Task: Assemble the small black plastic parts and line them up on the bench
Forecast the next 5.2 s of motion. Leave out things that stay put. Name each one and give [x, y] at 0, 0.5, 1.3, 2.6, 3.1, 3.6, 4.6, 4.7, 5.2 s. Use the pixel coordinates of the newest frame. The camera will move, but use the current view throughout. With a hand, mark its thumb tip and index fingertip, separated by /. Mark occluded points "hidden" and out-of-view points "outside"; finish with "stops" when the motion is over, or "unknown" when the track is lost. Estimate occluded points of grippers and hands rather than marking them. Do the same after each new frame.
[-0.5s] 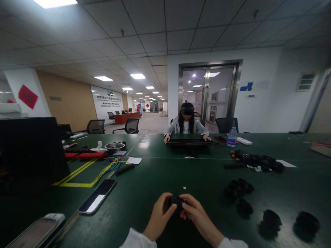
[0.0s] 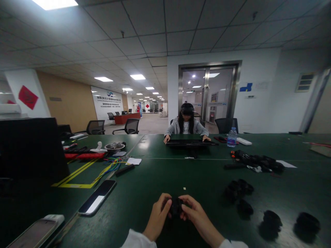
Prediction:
left hand: [171, 200]/[174, 201] [176, 206]/[173, 204] [175, 204]/[177, 211] [177, 207]/[174, 199] [177, 209]/[175, 198] [175, 207]/[172, 192] [175, 207]/[172, 196] [175, 207]/[173, 197] [176, 209]/[174, 196]

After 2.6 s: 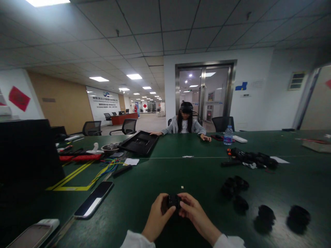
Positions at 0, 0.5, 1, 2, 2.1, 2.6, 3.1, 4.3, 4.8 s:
left hand: [174, 206]/[171, 198] [174, 208]/[172, 197] [173, 206]/[170, 192] [173, 206]/[170, 195] [173, 206]/[170, 197] [173, 208]/[171, 195] [170, 200]/[168, 207] [170, 202]/[169, 193] [173, 207]/[169, 191]

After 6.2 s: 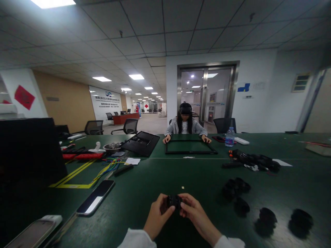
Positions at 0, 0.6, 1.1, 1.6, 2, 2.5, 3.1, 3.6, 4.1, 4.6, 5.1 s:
left hand: [173, 206]/[171, 203] [170, 200]/[168, 200] [169, 205]/[169, 190] [170, 201]/[169, 193] [172, 205]/[171, 195] [171, 201]/[168, 209] [172, 202]/[169, 208] [170, 201]/[169, 192] [172, 206]/[170, 192] [172, 203]/[169, 201] [170, 201]/[170, 201]
right hand: [182, 203]/[179, 197] [179, 209]/[177, 201] [181, 201]/[180, 195] [181, 201]/[179, 196] [183, 200]/[180, 196] [183, 200]/[180, 196] [183, 200]/[180, 195] [180, 204]/[178, 199] [182, 200]/[180, 196] [180, 205]/[178, 199] [178, 207]/[176, 200]

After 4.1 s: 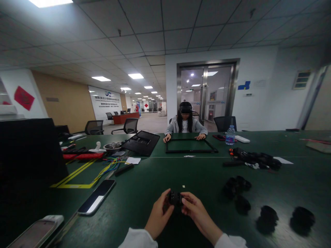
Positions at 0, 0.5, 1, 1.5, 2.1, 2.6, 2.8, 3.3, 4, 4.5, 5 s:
left hand: [173, 205]/[171, 191] [173, 202]/[170, 200] [171, 201]/[171, 200] [172, 203]/[170, 192] [174, 207]/[172, 193] [173, 201]/[168, 210] [170, 199]/[169, 210] [172, 200]/[170, 207] [169, 199]/[171, 193] [174, 202]/[169, 208] [168, 197]/[170, 210]
right hand: [183, 199]/[181, 195] [181, 204]/[179, 198] [179, 206]/[177, 199] [181, 202]/[179, 197] [183, 199]/[180, 195] [181, 203]/[179, 197] [182, 201]/[179, 197] [184, 198]/[181, 194] [182, 200]/[179, 196] stops

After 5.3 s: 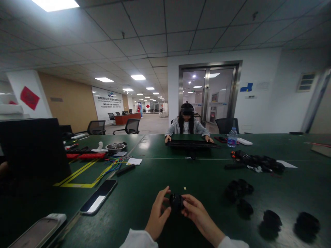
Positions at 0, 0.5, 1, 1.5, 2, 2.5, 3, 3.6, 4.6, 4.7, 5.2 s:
left hand: [171, 205]/[170, 190] [175, 205]/[171, 208] [175, 211]/[173, 194] [174, 203]/[172, 209] [173, 203]/[175, 208] [174, 207]/[172, 192] [173, 208]/[172, 194] [174, 205]/[171, 196] [170, 199]/[171, 213] [167, 198]/[170, 212] [172, 203]/[171, 199]
right hand: [185, 201]/[182, 198] [183, 204]/[180, 200] [184, 202]/[181, 199] [183, 207]/[180, 201] [184, 202]/[182, 198] [184, 204]/[181, 200] [184, 204]/[181, 199] [182, 209]/[180, 201] [182, 209]/[180, 202] [183, 207]/[180, 201] [185, 203]/[183, 197]

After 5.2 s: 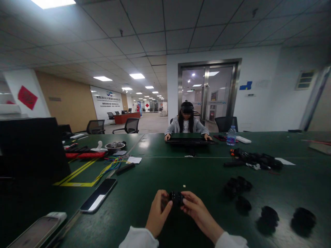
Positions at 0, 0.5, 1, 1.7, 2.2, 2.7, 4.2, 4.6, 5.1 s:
left hand: [171, 200]/[170, 197] [173, 203]/[173, 195] [176, 206]/[173, 198] [170, 200]/[171, 210] [176, 208]/[175, 191] [174, 210]/[172, 190] [168, 201]/[173, 197] [169, 199]/[173, 203] [172, 208]/[175, 210]

